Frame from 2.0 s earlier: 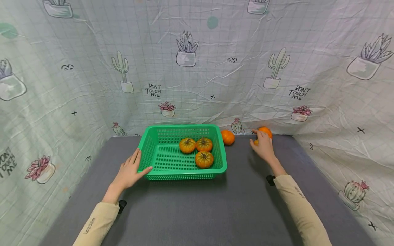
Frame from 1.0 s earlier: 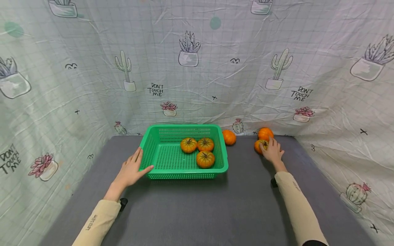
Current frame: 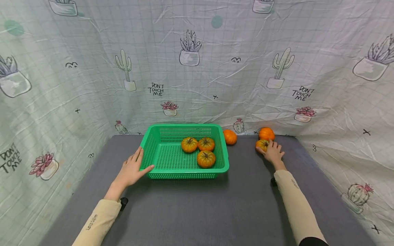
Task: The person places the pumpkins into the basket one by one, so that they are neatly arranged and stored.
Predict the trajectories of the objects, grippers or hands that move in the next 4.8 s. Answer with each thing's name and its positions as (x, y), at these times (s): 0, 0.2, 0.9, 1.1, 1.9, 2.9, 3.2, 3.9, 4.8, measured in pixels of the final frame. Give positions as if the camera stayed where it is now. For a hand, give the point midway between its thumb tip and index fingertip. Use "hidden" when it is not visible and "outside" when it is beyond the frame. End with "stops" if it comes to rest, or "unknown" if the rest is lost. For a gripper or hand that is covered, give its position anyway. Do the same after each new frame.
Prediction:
small orange pumpkin: (262, 146) (262, 147) (264, 147) (263, 146) (245, 139) (207, 132) (196, 131) (184, 137) (185, 152)
right hand: (263, 144) (264, 145) (265, 146) (263, 145) (243, 138) (203, 131) (193, 130) (181, 136) (180, 152)

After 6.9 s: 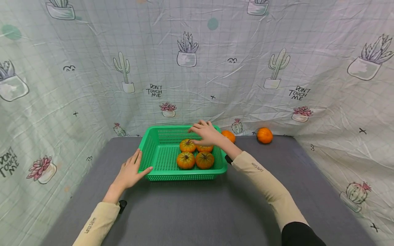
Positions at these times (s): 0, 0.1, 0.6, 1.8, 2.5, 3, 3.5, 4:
small orange pumpkin: (265, 135) (265, 135) (265, 135) (265, 135) (263, 135) (265, 139) (265, 140) (269, 143)
right hand: (188, 138) (192, 137) (220, 135) (262, 133) (259, 136) (261, 139) (262, 141) (267, 141)

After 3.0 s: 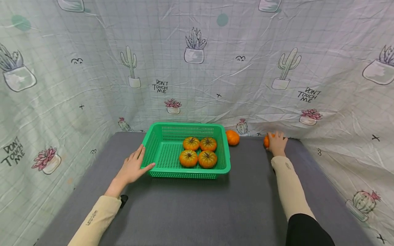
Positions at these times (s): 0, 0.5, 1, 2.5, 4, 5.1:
small orange pumpkin: (271, 141) (271, 142) (275, 144) (268, 142) (235, 138) (196, 129)
right hand: (266, 140) (267, 142) (272, 143) (267, 142) (233, 138) (191, 128)

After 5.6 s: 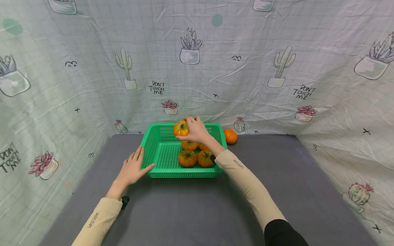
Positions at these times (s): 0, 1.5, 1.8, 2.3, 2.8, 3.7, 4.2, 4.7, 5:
small orange pumpkin: (182, 129) (172, 141) (171, 143) stops
right hand: (178, 128) (168, 139) (169, 139) (170, 140) (172, 140) (186, 130) (210, 123) (229, 124) (232, 128)

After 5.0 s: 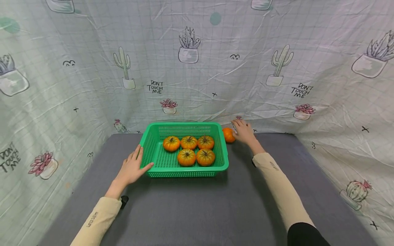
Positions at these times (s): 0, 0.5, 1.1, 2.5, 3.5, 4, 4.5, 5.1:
small orange pumpkin: (229, 135) (229, 135) (228, 135) (236, 137) (237, 138) (237, 139) (237, 139) (234, 134)
right hand: (231, 127) (230, 132) (227, 136) (233, 136) (233, 138) (234, 139) (235, 139) (232, 135)

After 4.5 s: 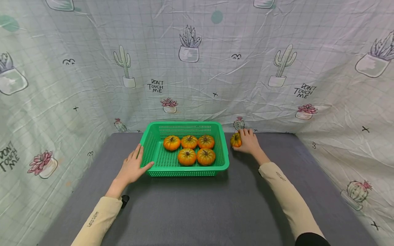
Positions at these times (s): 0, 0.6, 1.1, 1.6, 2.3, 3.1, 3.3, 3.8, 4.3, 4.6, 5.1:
small orange pumpkin: (237, 140) (234, 135) (225, 135) (211, 135) (185, 138) (170, 147) (170, 150) (168, 153) (166, 155) hidden hidden
right hand: (235, 139) (233, 135) (223, 135) (207, 134) (180, 139) (165, 148) (164, 151) (164, 154) (162, 155) unknown

